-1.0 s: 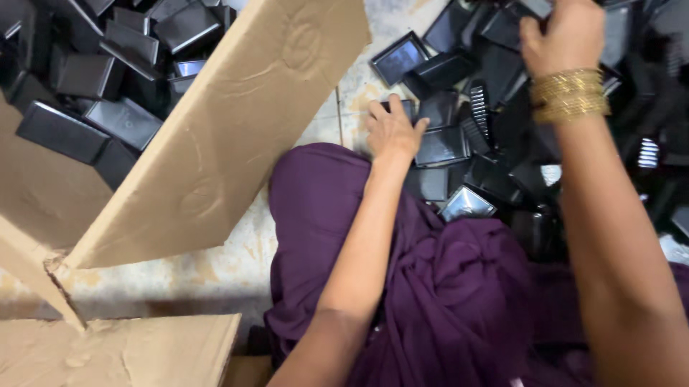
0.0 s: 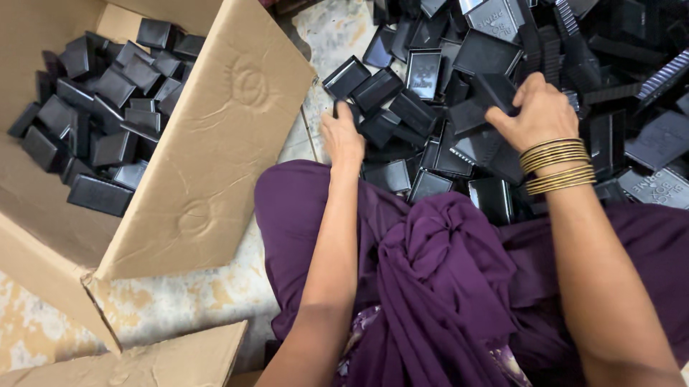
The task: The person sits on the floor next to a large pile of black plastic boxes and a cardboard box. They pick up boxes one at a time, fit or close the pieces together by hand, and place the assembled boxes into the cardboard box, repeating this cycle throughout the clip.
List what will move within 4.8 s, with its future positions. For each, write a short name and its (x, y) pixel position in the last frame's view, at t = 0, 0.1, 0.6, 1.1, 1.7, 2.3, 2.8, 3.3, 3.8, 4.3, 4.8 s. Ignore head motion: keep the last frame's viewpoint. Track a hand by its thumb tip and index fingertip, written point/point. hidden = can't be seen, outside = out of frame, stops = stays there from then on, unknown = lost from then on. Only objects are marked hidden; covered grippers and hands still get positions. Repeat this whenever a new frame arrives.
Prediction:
black plastic box base: (347, 111) (341, 105) (387, 114) (387, 113) (387, 119) (103, 147) hidden hidden hidden hidden hidden
black plastic box lid: (497, 95) (507, 91) (400, 106) (400, 110) (399, 127) (104, 144) hidden hidden hidden hidden hidden
black plastic box base: (389, 177) (389, 177) (389, 177) (389, 177) (389, 177) (376, 165) (401, 126) (366, 115) (414, 113) (394, 121) (394, 125)
black plastic box lid: hidden hidden hidden hidden hidden hidden hidden hidden (425, 108) (409, 117) (398, 120)
left hand: (351, 135)/(343, 105) (345, 122)/(337, 94) (379, 100)/(401, 95) (370, 102)/(397, 84) (391, 105)/(372, 129) (217, 105)/(218, 78) (387, 95)/(400, 78) (330, 92)/(366, 82) (400, 89)/(424, 83) (367, 92)/(400, 77) (346, 95)/(372, 87)
right hand: (494, 114)/(526, 102) (504, 114)/(532, 100) (399, 144)/(410, 94) (394, 150)/(410, 97) (399, 155)/(405, 129) (391, 180)/(376, 164) (412, 113)/(408, 124) (515, 13)/(528, 4) (414, 139)/(435, 119) (401, 148)/(418, 95) (399, 145)/(414, 105)

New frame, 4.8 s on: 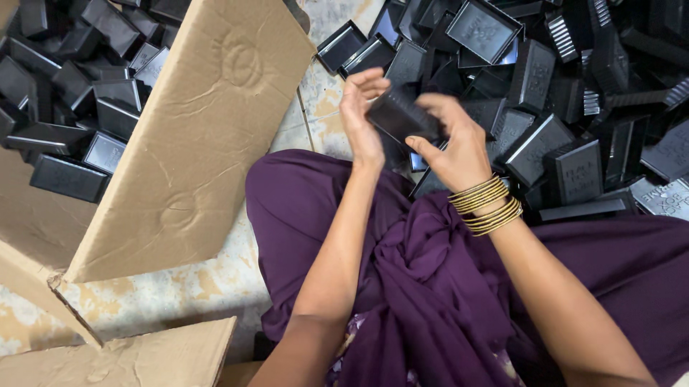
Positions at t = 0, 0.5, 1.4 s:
left hand: (350, 83)/(378, 75) (403, 105)/(377, 117) (393, 124)/(396, 105)
right hand: (405, 142)/(424, 99) (399, 149)/(405, 131) (426, 105)/(436, 93)

